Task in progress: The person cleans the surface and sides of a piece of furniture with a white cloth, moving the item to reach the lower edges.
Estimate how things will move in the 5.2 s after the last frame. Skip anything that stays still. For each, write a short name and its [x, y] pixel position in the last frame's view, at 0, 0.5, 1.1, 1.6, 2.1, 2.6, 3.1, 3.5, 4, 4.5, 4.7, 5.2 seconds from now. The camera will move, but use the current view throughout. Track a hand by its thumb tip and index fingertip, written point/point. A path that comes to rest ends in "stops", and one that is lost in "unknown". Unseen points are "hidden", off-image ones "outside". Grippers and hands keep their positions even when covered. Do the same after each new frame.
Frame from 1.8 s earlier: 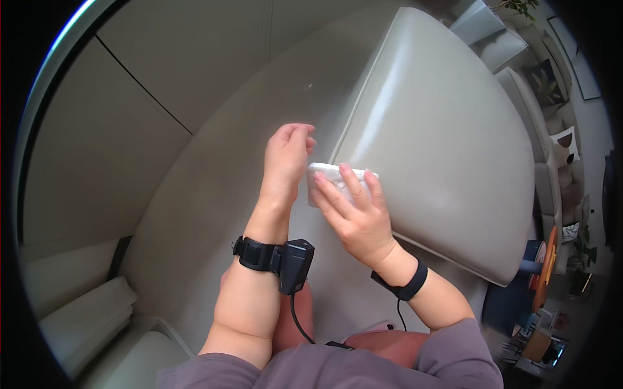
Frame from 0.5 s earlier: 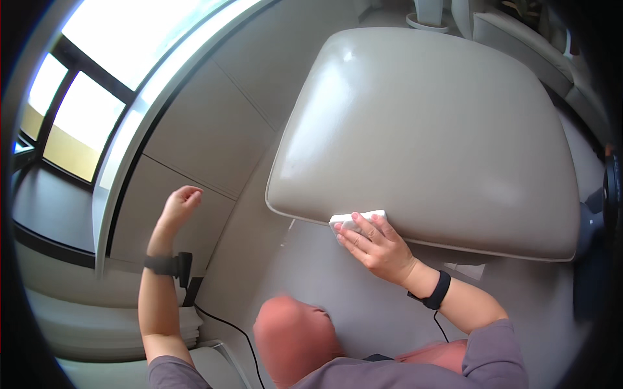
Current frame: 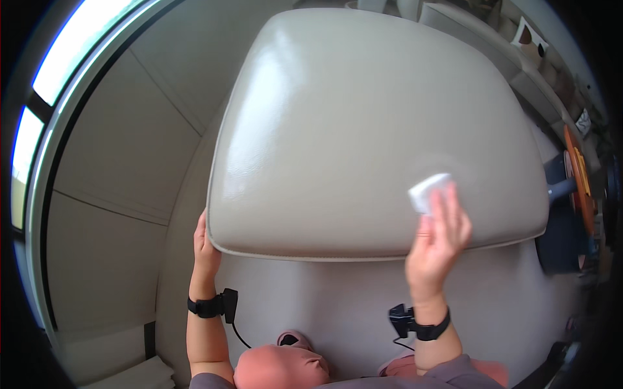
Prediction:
white cleaning sponge: [430, 193] [254, 227] [488, 249] [476, 253] [490, 236] [507, 218] [499, 222] [425, 244] [501, 223] [413, 238] [473, 224] [433, 234]
left hand: [214, 219]/[220, 203] [186, 220]/[208, 204] [198, 208]/[208, 199] [187, 203]/[195, 195] [229, 242]/[233, 230] [225, 247]/[231, 245] [227, 259]/[232, 252] [231, 254]/[234, 246] stops
right hand: [426, 219]/[433, 193] [254, 253]/[244, 235] [481, 254]/[499, 249] [468, 257]/[483, 251] [486, 240]/[496, 235] [509, 221]/[509, 217] [489, 221]/[496, 220] [409, 252]/[432, 247] [495, 223]/[498, 218] [401, 245]/[424, 241] [460, 228]/[476, 228] [423, 238]/[438, 236]

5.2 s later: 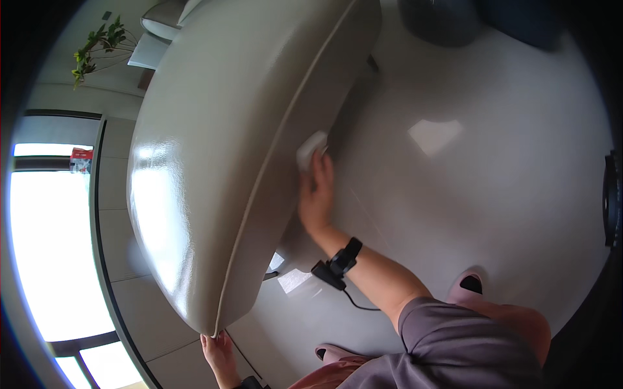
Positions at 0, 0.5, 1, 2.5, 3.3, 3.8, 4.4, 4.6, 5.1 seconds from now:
white cleaning sponge: [311, 151] [375, 58] [312, 186] [281, 252] [273, 281] [333, 155] [277, 290] [335, 169] [263, 297]
right hand: [308, 168]/[319, 145] [366, 66]/[373, 54] [308, 190]/[316, 171] [277, 261]/[284, 241] [273, 282]/[272, 266] [325, 172]/[338, 146] [282, 302]/[277, 285] [322, 196]/[340, 167] [277, 301]/[263, 291]

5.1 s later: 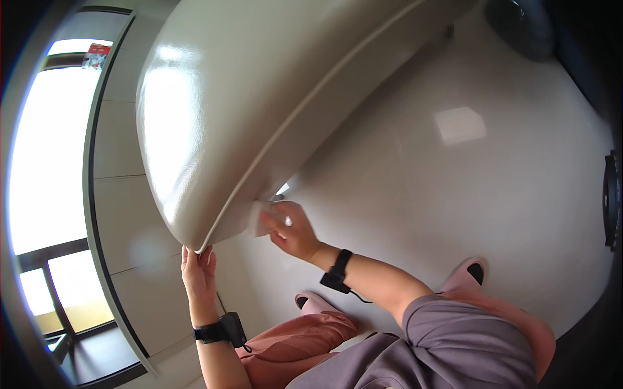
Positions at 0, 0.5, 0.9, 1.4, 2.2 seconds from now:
white cleaning sponge: [265, 218] [355, 75] [264, 219] [247, 200] [241, 214]
right hand: [278, 227]/[268, 210] [329, 107]/[359, 70] [275, 232]/[269, 208] [251, 219]/[243, 189] [245, 230]/[238, 204]

